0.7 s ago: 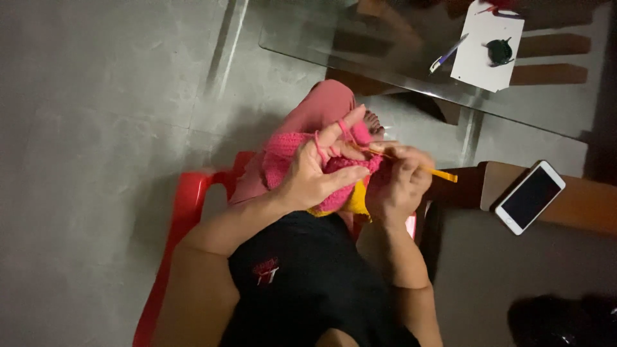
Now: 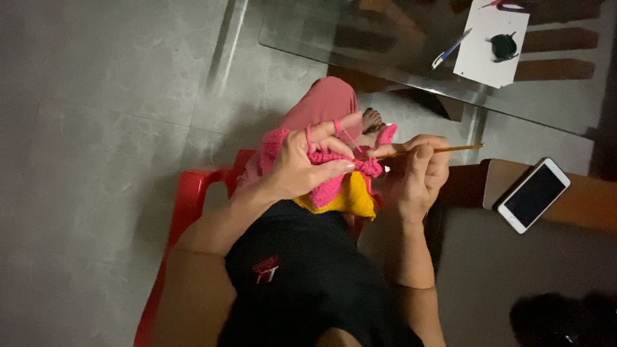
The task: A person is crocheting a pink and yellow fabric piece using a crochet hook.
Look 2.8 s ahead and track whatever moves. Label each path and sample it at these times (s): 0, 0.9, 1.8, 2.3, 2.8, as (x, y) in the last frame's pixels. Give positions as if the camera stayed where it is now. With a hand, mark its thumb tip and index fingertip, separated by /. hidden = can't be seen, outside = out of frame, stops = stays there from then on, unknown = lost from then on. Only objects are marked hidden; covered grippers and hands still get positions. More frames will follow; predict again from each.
orange crochet hook: (420, 152) (415, 152) (376, 193) (399, 182) (415, 163)
left hand: (355, 168)/(359, 116) (349, 168)/(352, 114) (362, 182)/(372, 124) (350, 163)/(355, 127) (344, 152)/(352, 150)
right hand: (440, 149)/(423, 153) (428, 146)/(409, 151) (358, 200)/(361, 181) (432, 198)/(403, 188) (414, 162)/(402, 157)

